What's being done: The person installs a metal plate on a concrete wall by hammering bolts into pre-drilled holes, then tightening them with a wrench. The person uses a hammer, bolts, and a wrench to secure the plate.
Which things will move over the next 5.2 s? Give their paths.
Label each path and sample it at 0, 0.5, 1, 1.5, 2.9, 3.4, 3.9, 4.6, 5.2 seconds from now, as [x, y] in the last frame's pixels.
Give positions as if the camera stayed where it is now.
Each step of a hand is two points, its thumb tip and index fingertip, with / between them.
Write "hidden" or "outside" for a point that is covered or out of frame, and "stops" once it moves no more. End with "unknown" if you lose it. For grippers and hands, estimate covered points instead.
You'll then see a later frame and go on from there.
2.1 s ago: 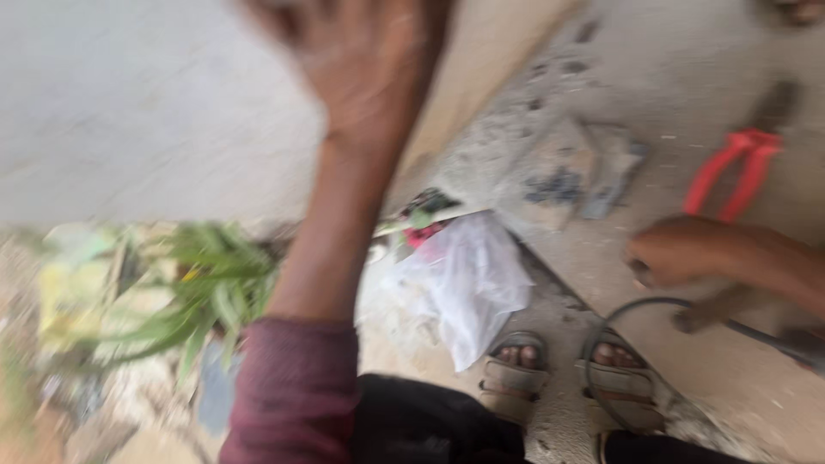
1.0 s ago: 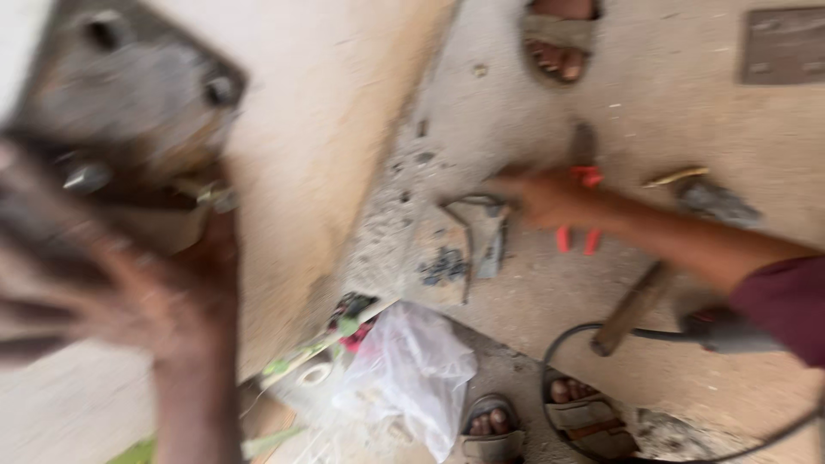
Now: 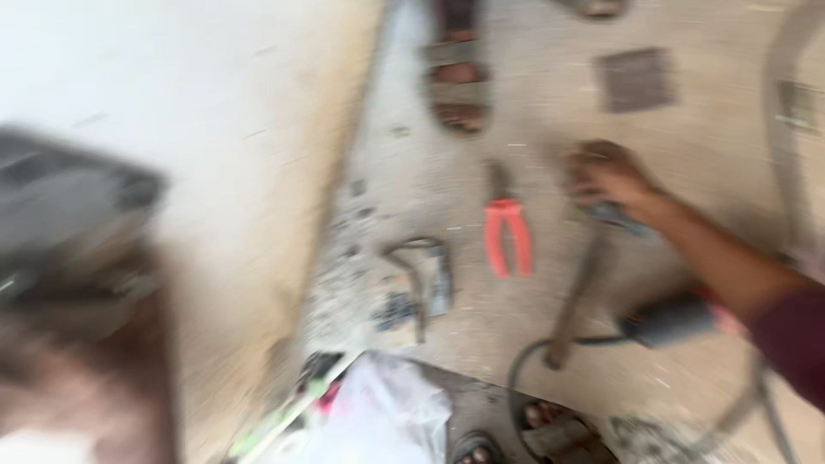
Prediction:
brass hex-head bolt: hidden hidden hidden hidden hidden hidden hidden [388, 185] [159, 280]
broken tile with dark blotches: [393, 303] [395, 346] [431, 370] [429, 355] stops
right hand: [551, 165]/[555, 165] [397, 322]/[400, 294] [440, 338]/[444, 293] [413, 307]/[391, 304] unknown

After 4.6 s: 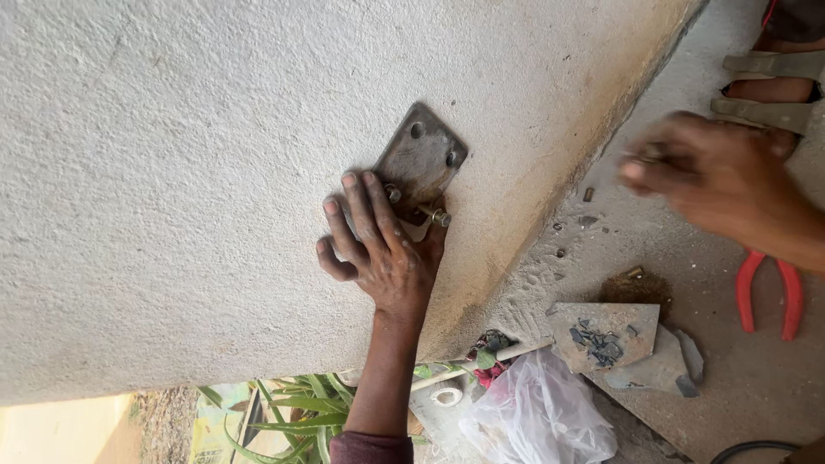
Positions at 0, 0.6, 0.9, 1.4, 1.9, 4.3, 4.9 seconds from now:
brass hex-head bolt: [648, 155] [458, 172] [445, 176] [436, 185] [437, 186] hidden [430, 204]
left hand: [439, 205]/[364, 184] [431, 213]/[356, 192] [431, 213]/[357, 192] [427, 212]/[356, 188] [427, 213]/[357, 189] [457, 205]/[411, 171] [425, 216]/[367, 189]
right hand: [635, 187]/[635, 169] [468, 177]/[471, 164] [450, 183]/[459, 156] [465, 189]/[470, 172] [457, 192]/[483, 189] unknown

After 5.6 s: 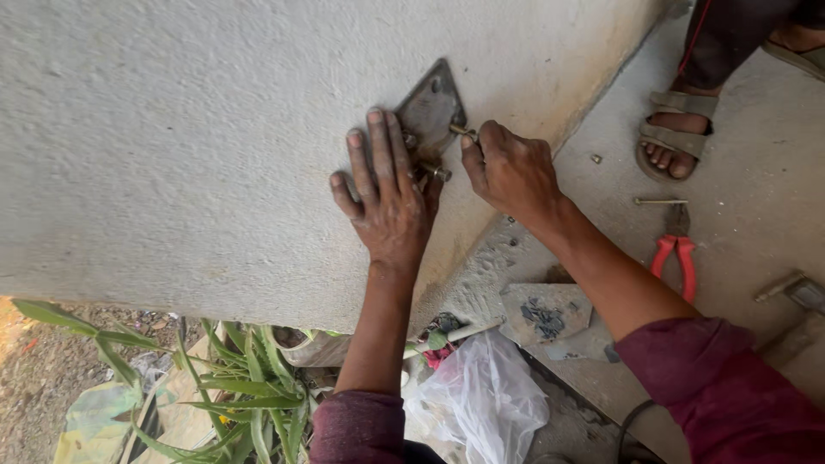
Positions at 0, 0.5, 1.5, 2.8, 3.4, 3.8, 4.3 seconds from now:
brass hex-head bolt: [660, 201] [660, 201] [452, 78] [472, 65] [441, 81] [433, 101] [433, 109]
left hand: [426, 162]/[381, 121] [430, 172]/[380, 129] [425, 168]/[370, 131] [431, 164]/[370, 127] [426, 163]/[372, 125] [419, 165]/[376, 126] [411, 170]/[381, 130]
right hand: [463, 140]/[480, 151] [612, 195]/[599, 171] [468, 96]/[475, 95] [452, 102]/[473, 98] [465, 102]/[482, 104] [456, 103]/[477, 127] [460, 118]/[485, 124]

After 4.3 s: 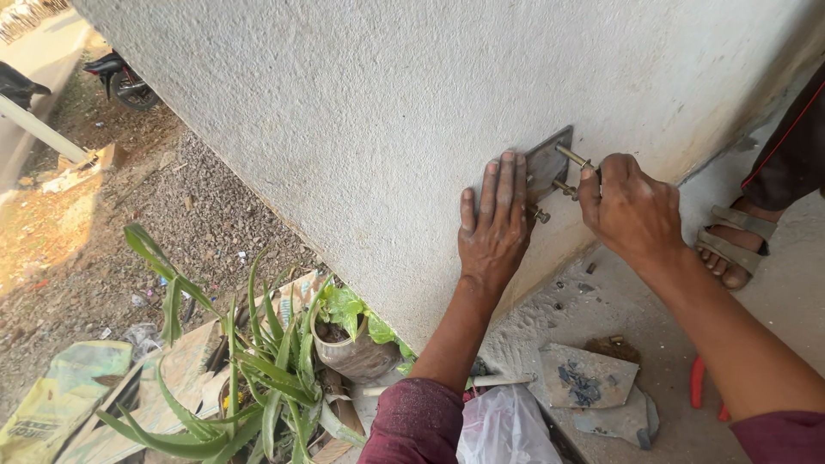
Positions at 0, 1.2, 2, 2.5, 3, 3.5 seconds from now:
brass hex-head bolt: [574, 157] [579, 149] [614, 134] [611, 135] hidden hidden
left hand: [524, 204]/[519, 162] [525, 202]/[517, 157] [528, 202]/[520, 157] [532, 199]/[527, 155] [533, 207]/[533, 172] [542, 177]/[511, 133]
right hand: [591, 171]/[609, 183] [593, 150]/[588, 183] [606, 155]/[616, 161] [610, 141]/[612, 165] unknown

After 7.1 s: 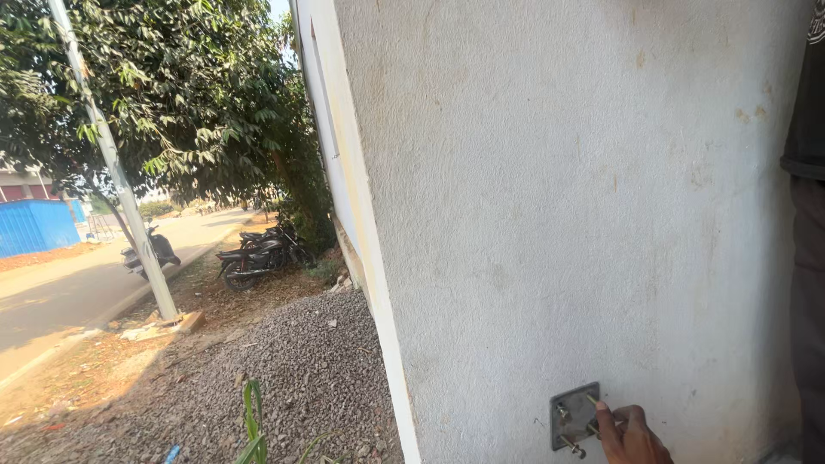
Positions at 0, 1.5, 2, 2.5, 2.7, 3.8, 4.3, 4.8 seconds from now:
steel wrench: hidden hidden [690, 462] outside outside outside outside outside

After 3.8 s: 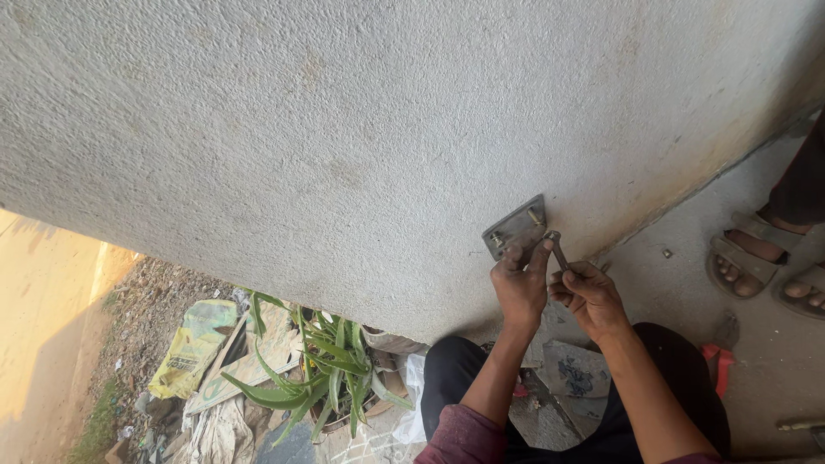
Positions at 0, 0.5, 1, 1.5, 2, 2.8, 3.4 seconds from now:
steel wrench: [563, 263] [572, 262] [572, 261] [597, 226] [588, 214] [673, 273] [662, 271]
left hand: [549, 245]/[539, 233] [549, 251]/[542, 236] [544, 251]/[540, 234] [546, 247]/[540, 234] [548, 248]/[542, 239] [564, 223]/[572, 236] [554, 230]/[566, 228]
right hand: [570, 277]/[564, 274] [574, 270]/[572, 269] [574, 274]/[575, 266] [579, 231]/[578, 226] [559, 227]/[558, 223] [664, 265]/[649, 253] [651, 274]/[645, 266]

